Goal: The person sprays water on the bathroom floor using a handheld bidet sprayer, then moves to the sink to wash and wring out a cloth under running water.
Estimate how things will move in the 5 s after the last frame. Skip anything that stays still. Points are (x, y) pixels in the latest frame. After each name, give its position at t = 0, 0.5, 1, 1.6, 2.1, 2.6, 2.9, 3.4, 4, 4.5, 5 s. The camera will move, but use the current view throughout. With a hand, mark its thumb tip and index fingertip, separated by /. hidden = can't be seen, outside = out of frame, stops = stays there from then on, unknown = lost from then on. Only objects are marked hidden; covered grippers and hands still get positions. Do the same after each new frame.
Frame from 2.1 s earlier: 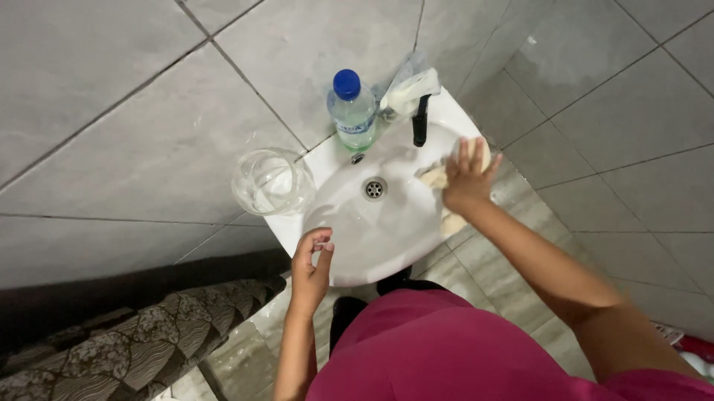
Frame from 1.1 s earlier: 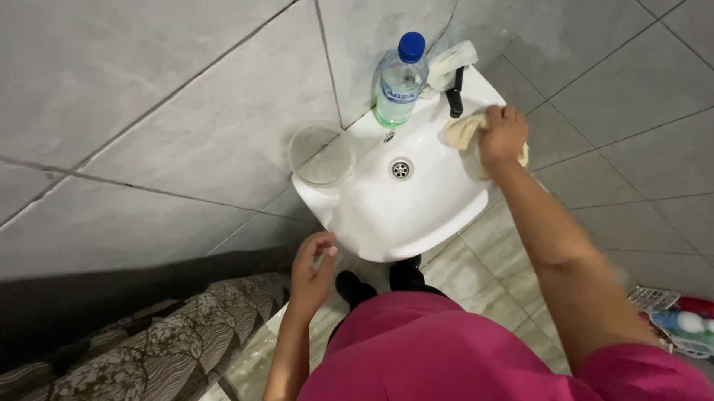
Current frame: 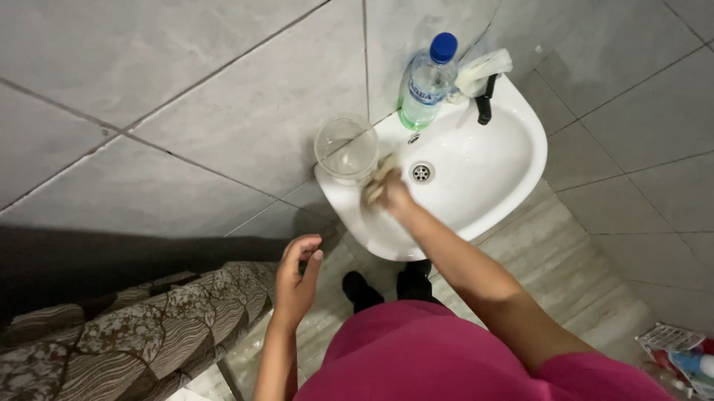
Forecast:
beige cleaning cloth: (379, 182) (419, 235) (414, 239) (395, 238) (537, 161) (511, 147) (491, 111) (525, 190) (498, 189) (382, 252) (361, 143)
left hand: (319, 252)/(318, 240) (313, 189)/(294, 176) (301, 254)/(298, 247) (309, 253)/(308, 247) (337, 250)/(338, 241) (383, 211)/(381, 203) (398, 210)/(397, 201) (397, 215)/(394, 207) (364, 262)/(363, 253) (332, 293)/(332, 283) (309, 296)/(306, 286)
right hand: (394, 166)/(377, 172) (422, 241)/(413, 221) (419, 251)/(410, 223) (392, 261)/(388, 230) (509, 178)/(525, 154) (506, 162)/(519, 131) (494, 116)/(495, 91) (512, 205)/(529, 176) (490, 199)/(502, 176) (396, 250)/(393, 225) (339, 164)/(346, 132)

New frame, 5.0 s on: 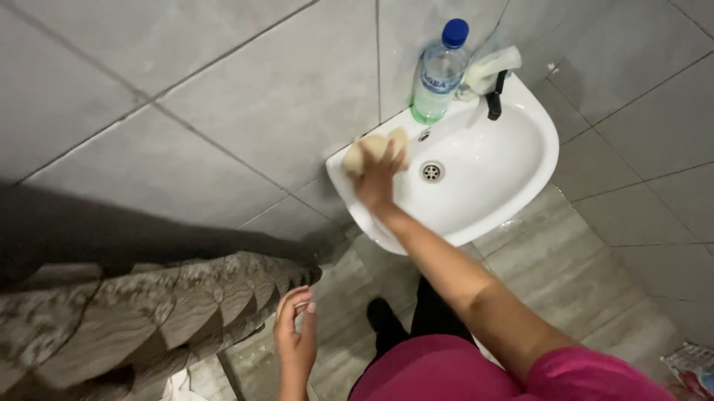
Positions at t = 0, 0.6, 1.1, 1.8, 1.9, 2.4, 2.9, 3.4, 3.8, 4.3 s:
beige cleaning cloth: (374, 153) (380, 150) (376, 238) (504, 177) (464, 203) (488, 213) (495, 145) (534, 194) (517, 159) (464, 189)
left hand: (311, 303)/(309, 292) (331, 288)/(330, 277) (343, 291)/(342, 279) (364, 293)/(364, 282) (369, 286)/(369, 275) (401, 238)/(401, 224) (425, 216)/(423, 206) (525, 208)/(525, 174) (475, 156)/(476, 152) (424, 161)/(430, 181)
right hand: (350, 172)/(359, 141) (361, 168)/(373, 138) (379, 266)/(364, 254) (487, 205)/(493, 179) (439, 225)/(443, 202) (509, 231)/(495, 210) (501, 148)/(500, 134) (534, 192)/(524, 175) (563, 171)/(571, 146) (510, 175)/(514, 153)

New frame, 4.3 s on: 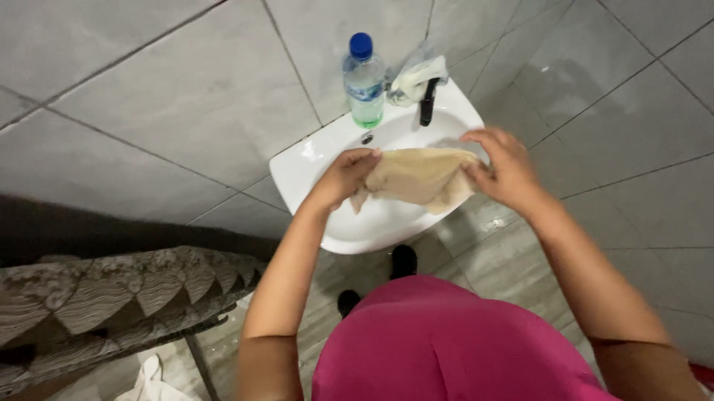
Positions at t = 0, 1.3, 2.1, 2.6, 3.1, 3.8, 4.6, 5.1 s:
beige cleaning cloth: (417, 178) (460, 268) (397, 216) (335, 211) (419, 196) (480, 142) (384, 226) (411, 230)
left hand: (377, 152)/(385, 171) (372, 252)/(381, 250) (386, 240)/(382, 218) (321, 230)/(326, 205) (427, 231)/(414, 204) (502, 170)/(477, 131) (403, 261)/(374, 244) (404, 259)/(401, 231)
right hand: (460, 164)/(462, 143) (534, 239)/(538, 232) (409, 214)/(411, 200) (322, 236)/(335, 217) (431, 201)/(435, 186) (474, 116)/(478, 87) (392, 233)/(397, 230) (422, 245)/(413, 225)

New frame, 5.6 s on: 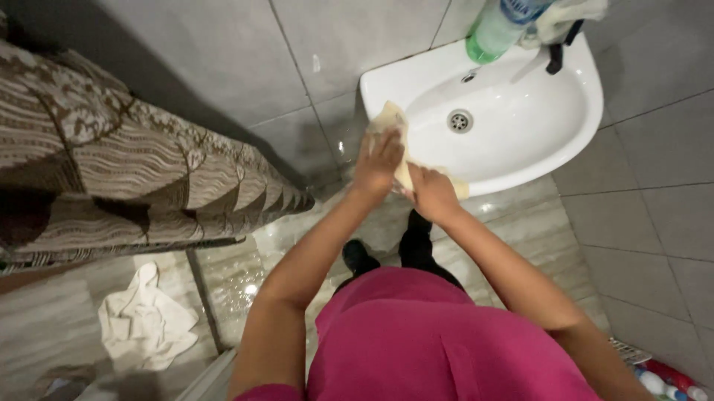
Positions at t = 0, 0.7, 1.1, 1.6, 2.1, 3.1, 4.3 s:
beige cleaning cloth: (405, 162) (391, 112) (383, 112) (392, 103) (410, 140) (528, 145) (453, 153)
left hand: (397, 175)/(400, 144) (393, 122)/(376, 92) (411, 94)/(405, 52) (388, 107)/(375, 78) (406, 156)/(383, 126) (490, 204)/(490, 164) (428, 199)/(420, 178)
right hand: (406, 193)/(410, 165) (380, 160)/(379, 139) (399, 159)/(401, 148) (397, 132)/(400, 115) (413, 181)/(412, 155) (524, 165)/(527, 149) (453, 174)/(455, 168)

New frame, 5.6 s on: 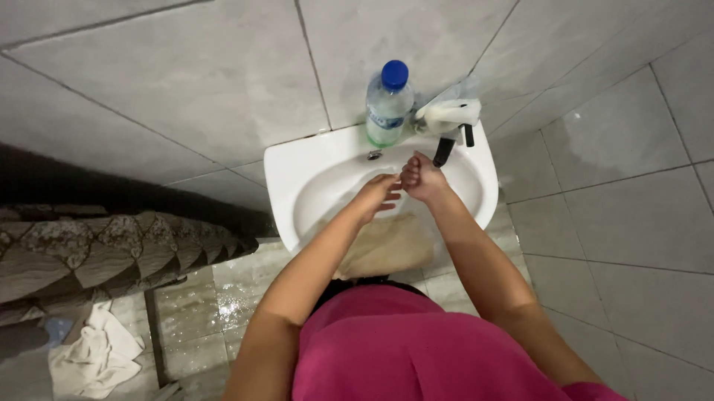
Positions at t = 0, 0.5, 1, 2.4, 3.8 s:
beige cleaning cloth: (382, 245) (382, 245) (382, 245) (294, 160) (354, 248)
black faucet lever: (469, 135) (469, 135) (447, 128) (472, 91) (472, 91)
left hand: (395, 176)/(399, 178) (433, 166)/(434, 175) (383, 191)/(381, 196) (310, 174)/(308, 143) (283, 262)/(294, 236)
right hand: (416, 153)/(417, 163) (458, 162)/(450, 166) (441, 133)/(447, 145) (310, 169)/(310, 169) (407, 236)/(394, 228)

